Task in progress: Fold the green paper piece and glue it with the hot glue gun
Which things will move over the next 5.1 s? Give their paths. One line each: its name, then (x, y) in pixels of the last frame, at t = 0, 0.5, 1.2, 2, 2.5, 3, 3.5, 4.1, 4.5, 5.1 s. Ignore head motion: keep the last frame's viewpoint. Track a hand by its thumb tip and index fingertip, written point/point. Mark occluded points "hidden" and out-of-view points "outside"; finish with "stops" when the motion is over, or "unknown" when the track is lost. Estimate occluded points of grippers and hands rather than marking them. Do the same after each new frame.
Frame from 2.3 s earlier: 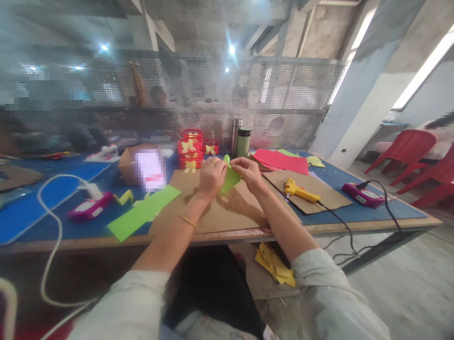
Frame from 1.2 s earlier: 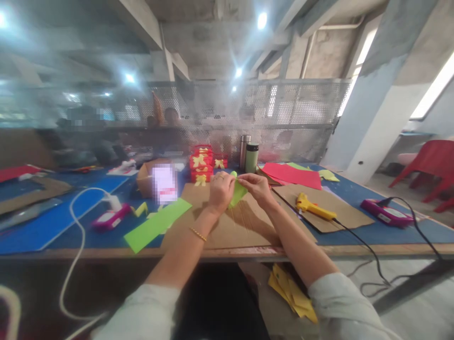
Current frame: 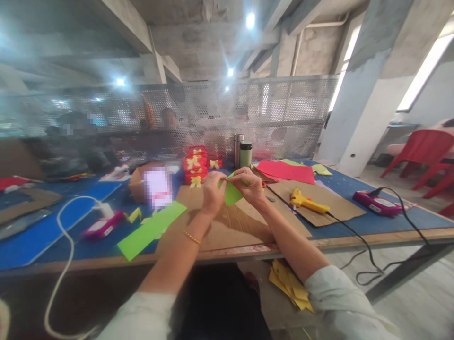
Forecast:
folded green paper piece: (232, 191) (234, 194) (232, 197) (234, 197) (234, 197) (234, 200) (233, 185) (235, 191) stops
left hand: (223, 179)/(227, 180) (227, 178)/(229, 180) (228, 178)/(230, 180) (228, 180)/(233, 181) (227, 179)/(229, 182) (231, 179)/(232, 184) (228, 176)/(230, 175) stops
right hand: (230, 180)/(227, 184) (231, 178)/(232, 181) (231, 180)/(231, 181) (234, 178)/(235, 180) (234, 178)/(233, 174) (232, 180)/(235, 186) (241, 174)/(240, 176) (235, 175)/(240, 175) (234, 177)/(235, 182) (232, 178)/(236, 182)

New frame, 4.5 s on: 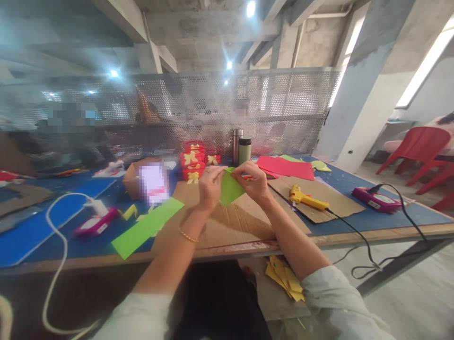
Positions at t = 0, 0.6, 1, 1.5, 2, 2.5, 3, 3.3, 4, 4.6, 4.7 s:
folded green paper piece: (231, 187) (231, 189) (232, 190) (231, 191) (231, 191) (233, 193) (234, 193) (233, 192) (233, 191) (235, 195) (236, 197)
yellow hot glue gun: (304, 198) (304, 198) (304, 198) (304, 198) (304, 198) (304, 198) (304, 198) (304, 198) (302, 196) (301, 194) (299, 185)
left hand: (223, 171)/(228, 168) (226, 172)/(231, 169) (228, 174)/(232, 170) (229, 174)/(233, 172) (227, 173)/(232, 174) (231, 175)/(234, 176) (229, 173)/(231, 177) (230, 176)/(231, 177) (230, 175)/(229, 174) (234, 178)/(233, 178) (235, 181)/(236, 180)
right hand: (232, 173)/(233, 178) (231, 174)/(235, 178) (231, 173)/(235, 176) (232, 173)/(234, 177) (233, 174)/(231, 178) (232, 173)/(237, 177) (233, 173)/(233, 175) (234, 174)/(235, 178) (303, 194)/(301, 193) (301, 195)/(298, 195) (303, 192)/(294, 193)

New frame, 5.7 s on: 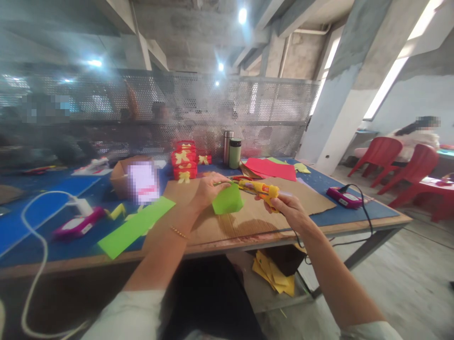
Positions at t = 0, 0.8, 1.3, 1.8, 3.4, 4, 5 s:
folded green paper piece: (228, 199) (228, 200) (229, 200) (229, 200) (222, 191) (220, 189) (222, 193)
yellow hot glue gun: (262, 190) (262, 189) (263, 189) (262, 189) (283, 190) (289, 194) (289, 194)
left hand: (231, 185)/(232, 184) (232, 185)/(233, 186) (231, 185)/(233, 186) (232, 184)/(233, 185) (220, 176)/(217, 174) (215, 174)/(214, 174) (220, 175)/(220, 177)
right hand: (270, 198)/(260, 204) (268, 197)/(256, 203) (271, 197)/(260, 204) (269, 196)/(259, 203) (273, 183)/(269, 180) (228, 166)/(224, 169) (222, 175)/(223, 179)

